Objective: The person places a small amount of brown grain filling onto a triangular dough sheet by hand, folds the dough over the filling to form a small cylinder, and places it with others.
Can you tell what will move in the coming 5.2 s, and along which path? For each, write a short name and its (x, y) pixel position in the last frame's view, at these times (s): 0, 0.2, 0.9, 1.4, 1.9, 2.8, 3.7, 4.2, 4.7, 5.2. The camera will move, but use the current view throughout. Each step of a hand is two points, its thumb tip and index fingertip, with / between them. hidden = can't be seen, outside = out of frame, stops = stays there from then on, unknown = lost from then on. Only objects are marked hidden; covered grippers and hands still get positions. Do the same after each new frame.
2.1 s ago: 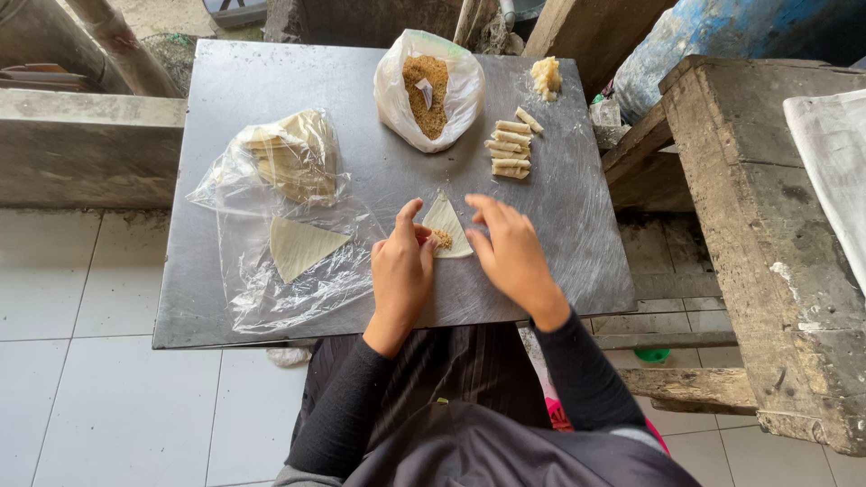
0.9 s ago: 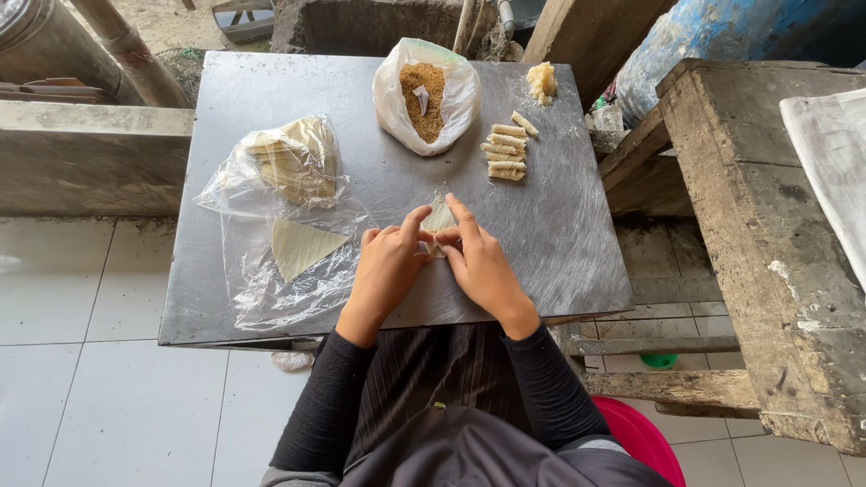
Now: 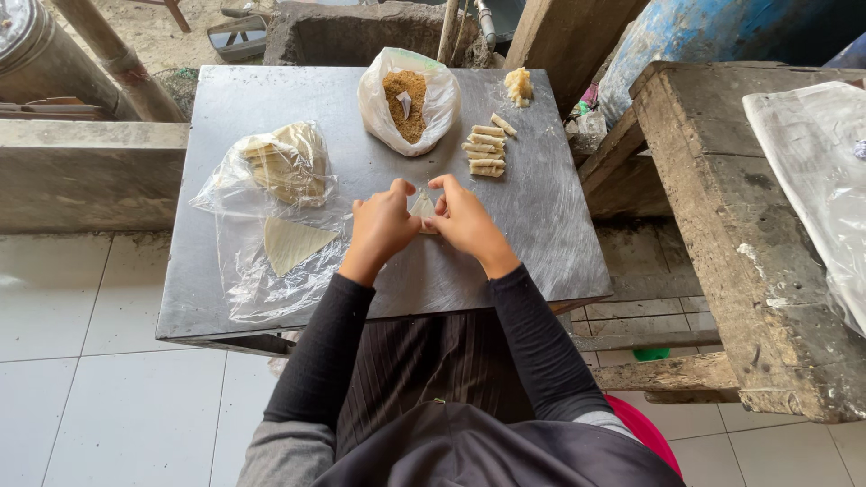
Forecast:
right hand: (427, 220)/(433, 185) (424, 222)/(432, 187) (424, 230)/(427, 189) (424, 223)/(429, 188) (428, 221)/(426, 189) (427, 208)/(431, 182) (428, 211)/(436, 181) (428, 213)/(426, 186) (427, 202)/(435, 170) (430, 220)/(419, 184)

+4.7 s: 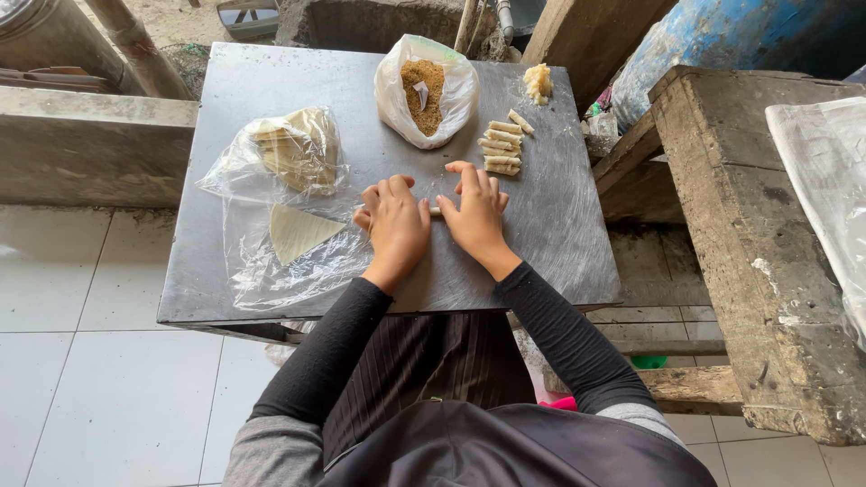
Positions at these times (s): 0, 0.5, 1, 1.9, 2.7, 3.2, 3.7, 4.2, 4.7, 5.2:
triangular dough sheet: (434, 210) (434, 207) (496, 120) (498, 129) hidden hidden hidden hidden hidden hidden
triangular dough sheet: (298, 231) (298, 231) (317, 223) (417, 190) (437, 214) (440, 220) (437, 217) stops
left hand: (426, 204)/(409, 183) (417, 208)/(412, 185) (335, 241)/(311, 212) (415, 194)/(412, 173) (430, 234)/(424, 200) (427, 245)/(440, 222) (429, 243)/(440, 218) (430, 242)/(440, 217) (429, 240)/(435, 219) (428, 242)/(431, 222)
right hand: (439, 200)/(450, 167) (443, 218)/(433, 181) (500, 134)/(495, 115) (508, 143)/(504, 124) (465, 179)/(440, 170) (455, 181)/(430, 181) (459, 179)/(426, 176) (465, 183)/(437, 184) (454, 187)/(437, 178) (460, 185)/(437, 188)

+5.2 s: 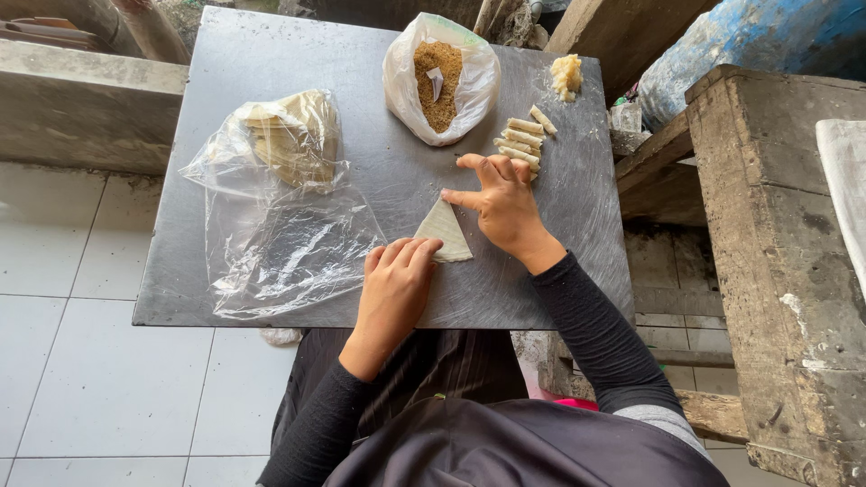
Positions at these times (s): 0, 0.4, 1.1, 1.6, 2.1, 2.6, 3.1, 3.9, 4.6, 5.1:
left hand: (431, 263)/(436, 241) (431, 263)/(435, 239) (422, 258)/(412, 228) (420, 258)/(410, 229) (418, 260)/(410, 231) (421, 262)/(424, 238) (417, 265)/(427, 244) stops
right hand: (472, 197)/(445, 198) (470, 192)/(449, 191) (592, 114)/(568, 99) (598, 121)/(573, 107) (592, 116)/(566, 112) (502, 209)/(460, 194) (474, 214)/(444, 209) (469, 212)/(439, 202) (485, 211)/(453, 213) (484, 201)/(449, 197)

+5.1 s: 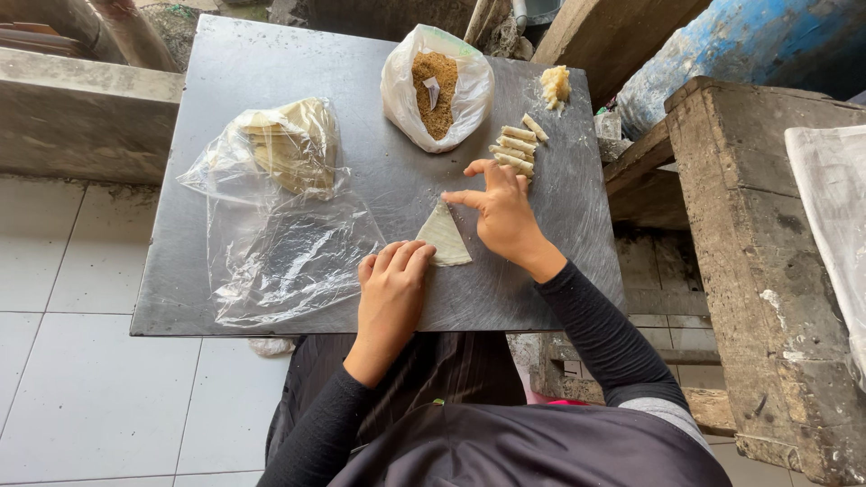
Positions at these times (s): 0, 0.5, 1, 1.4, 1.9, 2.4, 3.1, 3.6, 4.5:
small translucent plastic scoop: (432, 91) (432, 91) (428, 93) (431, 92) (447, 72) (439, 81) (452, 77) (468, 193) (450, 250)
left hand: (419, 268)/(428, 247) (418, 270)/(428, 247) (416, 269)/(425, 243) (415, 269)/(425, 243) (416, 269)/(425, 243) (416, 268)/(426, 242) (420, 267)/(424, 243) (422, 264)/(411, 235) (422, 267)/(410, 236)
right hand: (482, 204)/(448, 200) (472, 117)/(466, 84) (428, 79)/(436, 34) (429, 97)/(425, 42) (460, 54)/(452, 24) (454, 69)/(452, 34) (467, 81)/(485, 49) (488, 190)/(499, 156) (460, 242)/(451, 210)

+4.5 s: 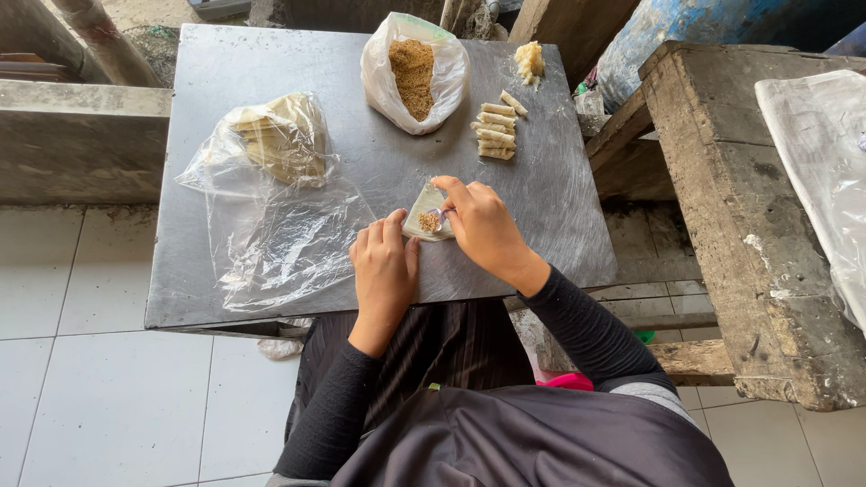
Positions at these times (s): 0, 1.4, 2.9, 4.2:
small translucent plastic scoop: (438, 216) (451, 72) (421, 97) (421, 97)
left hand: (414, 239)/(400, 211) (411, 240)/(398, 210) (417, 228)/(398, 193) (424, 227)/(416, 200)
right hand: (448, 210)/(436, 180) (448, 69)/(454, 33) (458, 233)/(463, 204) (454, 223)/(463, 194)

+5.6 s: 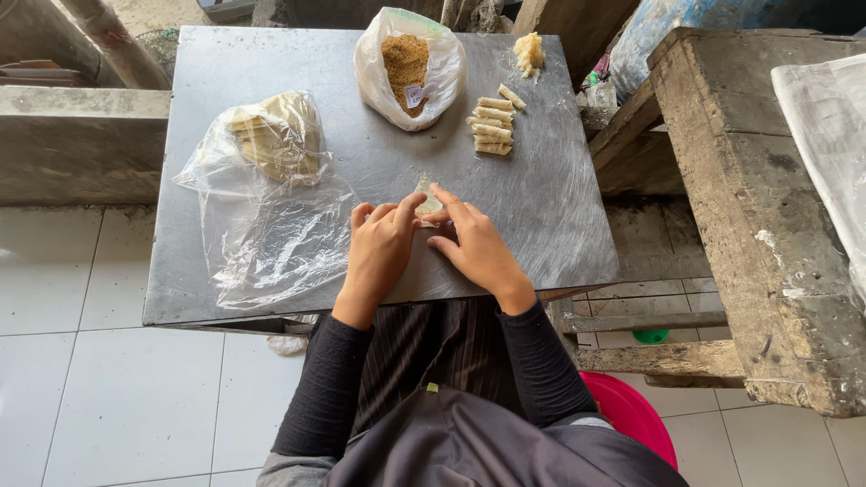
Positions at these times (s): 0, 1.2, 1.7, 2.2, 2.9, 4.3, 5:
left hand: (416, 219)/(419, 195) (420, 202)/(420, 177) (418, 208)/(427, 189) (420, 202)/(406, 173) (417, 205)/(416, 173) (414, 204)/(397, 175) (417, 201)/(396, 170)
right hand: (429, 237)/(434, 185) (428, 208)/(430, 163) (430, 211)/(429, 170) (429, 206)/(435, 172) (432, 214)/(430, 172) (431, 207)/(441, 172) (431, 199)/(453, 165)

